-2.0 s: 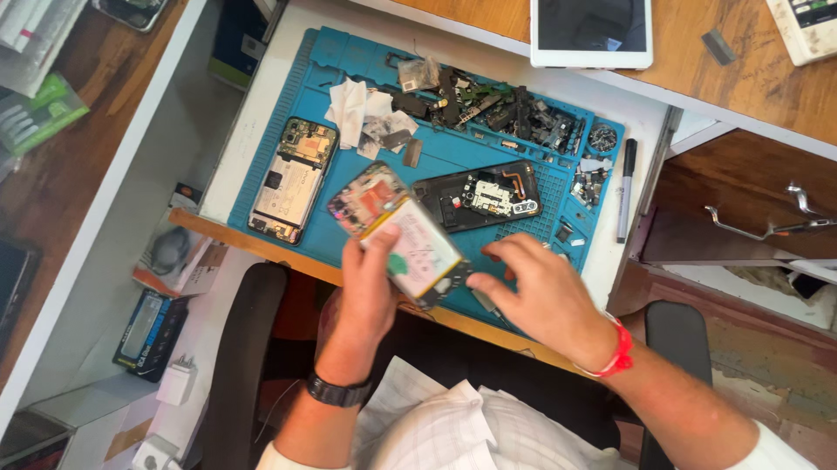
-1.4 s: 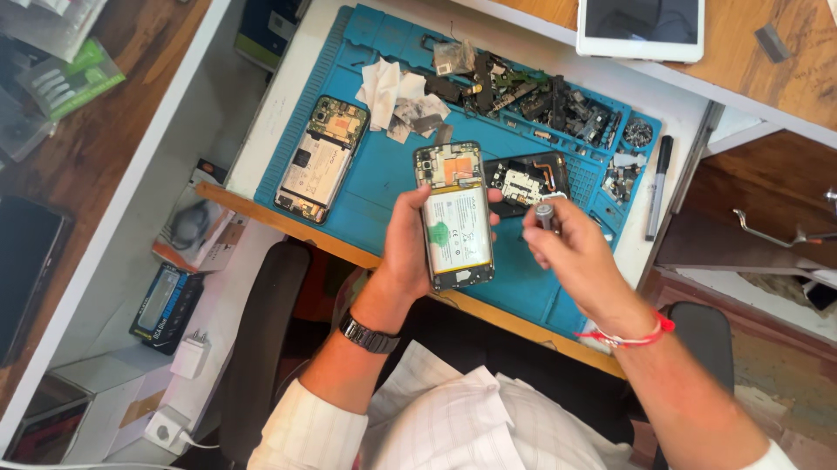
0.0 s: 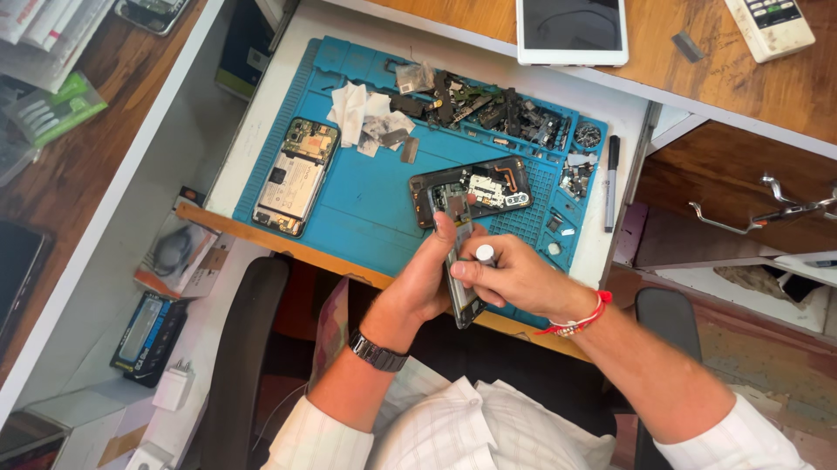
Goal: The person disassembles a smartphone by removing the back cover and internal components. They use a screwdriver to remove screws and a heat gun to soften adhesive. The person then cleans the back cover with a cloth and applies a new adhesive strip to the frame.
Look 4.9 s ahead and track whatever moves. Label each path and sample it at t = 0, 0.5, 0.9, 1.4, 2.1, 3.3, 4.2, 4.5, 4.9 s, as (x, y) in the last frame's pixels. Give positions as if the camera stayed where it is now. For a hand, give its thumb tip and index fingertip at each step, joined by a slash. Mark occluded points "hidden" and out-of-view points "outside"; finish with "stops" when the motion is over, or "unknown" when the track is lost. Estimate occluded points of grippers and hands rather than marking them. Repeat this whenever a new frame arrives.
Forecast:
opened smartphone chassis with copper patch: (458, 255) (458, 260) (450, 256) (444, 250) (439, 249) (443, 234) (443, 237) (445, 243) (432, 241)
white phone battery with yellow edge: (460, 272) (462, 276) (487, 248) (525, 216) (493, 187) stops
silver precision screwdriver: (485, 257) (501, 255) (521, 234) (562, 204) (506, 214) (493, 243) (495, 236) (501, 233) (486, 292)
left hand: (434, 220)/(474, 205) (472, 236)/(475, 210) (416, 202)/(469, 196) (386, 201)/(469, 192) (376, 210)/(450, 187) (481, 246)/(426, 188) (486, 251)/(436, 205) (474, 257)/(436, 200) (428, 238)/(421, 184)
right hand: (455, 267)/(474, 289) (473, 267)/(478, 280) (503, 243)/(505, 244) (526, 217)/(540, 192) (474, 219)/(474, 211) (464, 243)/(460, 254) (473, 245)/(467, 247) (477, 232)/(470, 241) (458, 294)/(462, 271)

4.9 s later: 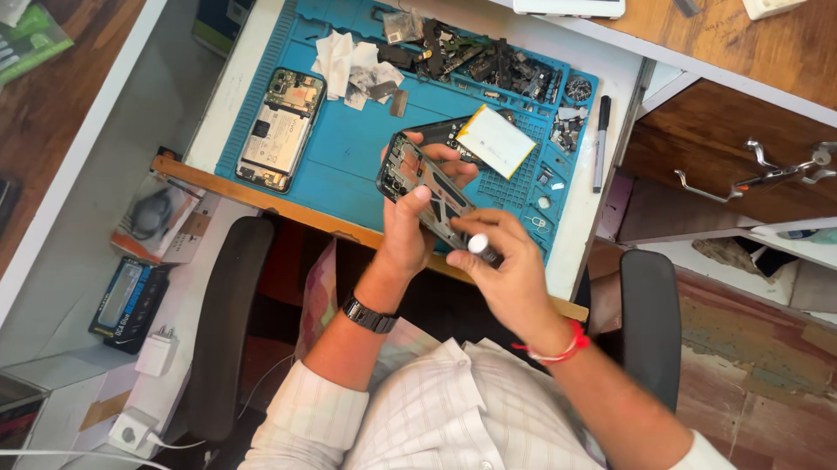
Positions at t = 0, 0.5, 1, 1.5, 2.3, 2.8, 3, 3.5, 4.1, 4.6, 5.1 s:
opened smartphone chassis with copper patch: (429, 193) (427, 190) (421, 198) (419, 195) (426, 205) (428, 212) (429, 212) (426, 213) (411, 198) stops
white phone battery with yellow edge: (496, 141) (496, 141) (496, 141) (496, 141) (496, 141) (496, 141) (496, 141) (496, 141) (496, 141) (486, 140) (507, 153)
silver precision screwdriver: (483, 248) (477, 231) (488, 224) (465, 227) (485, 226) (476, 226) (475, 223) (468, 226) hidden hidden hidden
black phone back cover: (447, 138) (447, 138) (447, 138) (447, 138) (447, 138) (447, 138) (447, 138) (447, 138) (447, 138) (441, 125) (429, 128)
left hand: (425, 188)/(419, 134) (427, 177)/(417, 138) (438, 196)/(405, 153) (413, 184)/(414, 150) (402, 170)/(432, 142) (400, 168)/(439, 148) (404, 167)/(440, 149) (397, 159)/(449, 152) (331, 156)/(417, 128) stops
right hand: (454, 250)/(459, 226) (454, 229)/(458, 232) (465, 220)/(470, 225) (449, 222)/(458, 227) (464, 228)/(469, 213) (466, 237)/(439, 208) (467, 234)/(444, 188) (463, 247)/(441, 196) outside (470, 186)/(477, 109) (493, 184)/(508, 116)

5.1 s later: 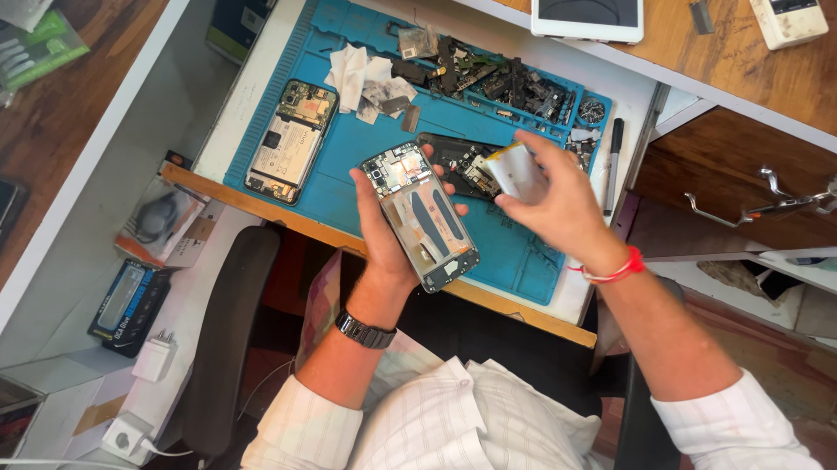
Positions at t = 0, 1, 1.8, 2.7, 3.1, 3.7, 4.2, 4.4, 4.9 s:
opened smartphone chassis with copper patch: (420, 217) (433, 223) (441, 226) (433, 224) (435, 225) (440, 230) (454, 239) (455, 241) (458, 248)
white phone battery with yellow edge: (518, 174) (489, 170) stops
left hand: (347, 170)/(428, 148) (371, 164)/(456, 157) (387, 186)/(443, 161) (371, 168)/(451, 158) (371, 167)/(451, 158) (376, 166)/(467, 166) (404, 177)/(481, 187) (408, 177)/(485, 187) (418, 183)/(496, 207)
right hand: (502, 203)/(519, 135) (493, 188)/(498, 163) (466, 218)/(474, 214) (446, 229)/(447, 211) (462, 241)/(445, 215) (466, 268)/(456, 223) (455, 225)/(454, 210) (456, 225)/(454, 211) (464, 230)/(461, 214)

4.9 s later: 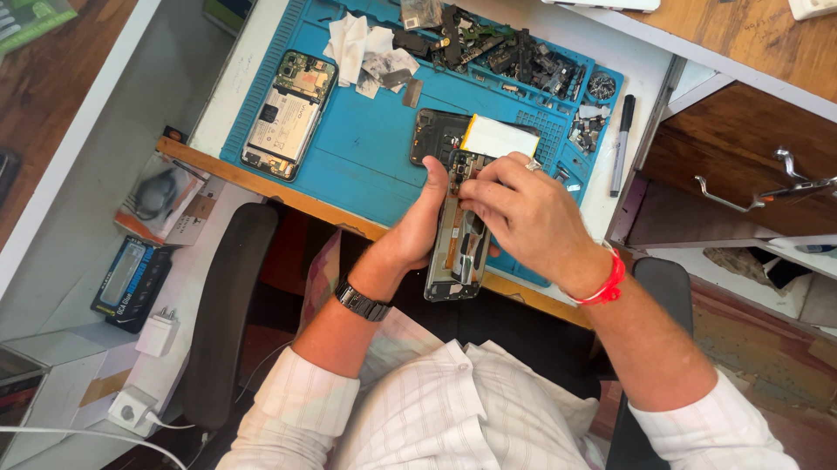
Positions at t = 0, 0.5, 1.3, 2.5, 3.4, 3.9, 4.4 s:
opened smartphone chassis with copper patch: (462, 227) (463, 232) (462, 231) (464, 227) (458, 205) (445, 194) (457, 191)
left hand: (422, 159)/(502, 187) (436, 164)/(503, 193) (433, 160)/(504, 189) (430, 161)/(501, 190) (401, 158)/(475, 140) (380, 151)/(461, 128) (397, 151)/(476, 146)
right hand: (468, 207)/(466, 191) (482, 212)/(477, 201) (487, 212)/(474, 201) (478, 212)/(478, 180) (470, 259)/(477, 260) (453, 257)/(454, 237) (463, 232)/(474, 201)

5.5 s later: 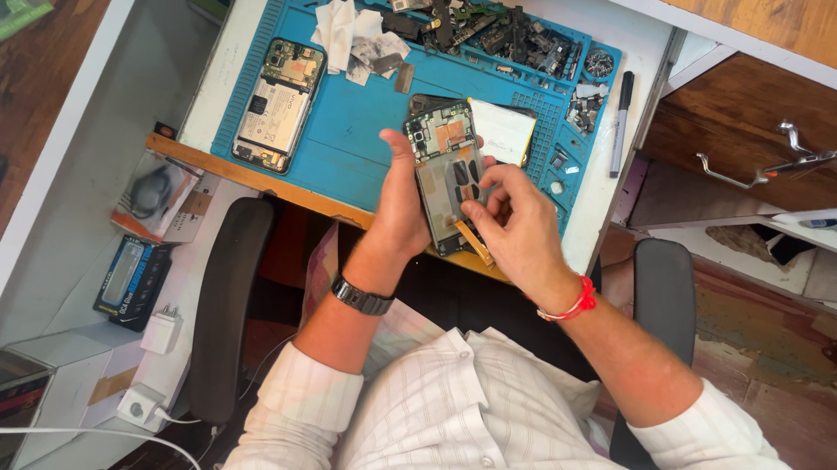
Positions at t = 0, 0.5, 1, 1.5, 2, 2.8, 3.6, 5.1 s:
opened smartphone chassis with copper patch: (450, 179) (449, 182) (458, 184) (464, 188) (465, 189) (465, 191) (457, 184) (448, 185)
left hand: (382, 131)/(472, 135) (464, 172)/(464, 131) (472, 179)/(464, 131) (478, 183)/(468, 132) (481, 180)/(468, 138) (479, 176)/(469, 143) (470, 161)/(460, 133) (399, 124)/(467, 126)
right hand: (467, 207)/(484, 188) (472, 216)/(477, 199) (476, 219)/(484, 169) (484, 210)/(485, 190) (487, 191)/(502, 170) (488, 199)/(487, 186) (490, 226)/(490, 186) (503, 240)/(498, 217)

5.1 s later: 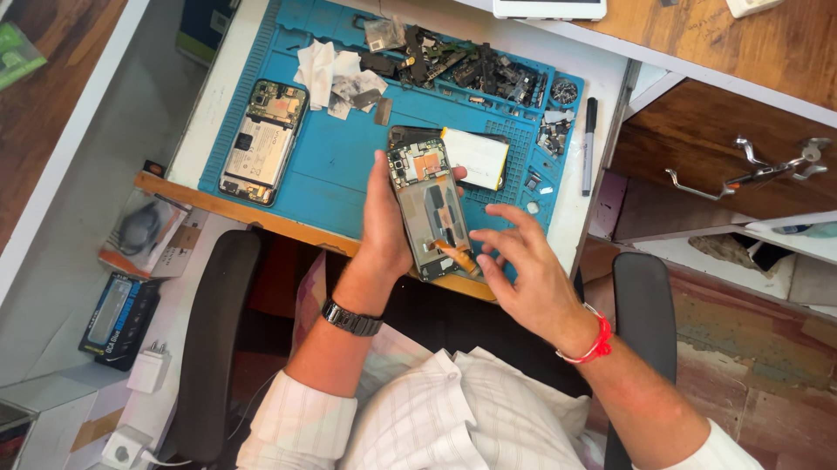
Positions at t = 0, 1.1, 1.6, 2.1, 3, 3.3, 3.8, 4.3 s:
opened smartphone chassis with copper patch: (429, 209) (435, 160) (444, 164) (443, 168) (447, 171) (447, 172) (443, 168) (419, 182)
silver precision screwdriver: hidden hidden (522, 210) (506, 211) (504, 217) (500, 218) (557, 183) (592, 151)
left hand: (379, 154)/(443, 153) (438, 183)/(448, 146) (462, 220)/(460, 165) (459, 224)/(458, 166) (461, 225)/(463, 167) (462, 225)/(463, 169) (456, 212)/(455, 161) (381, 168)/(443, 162)

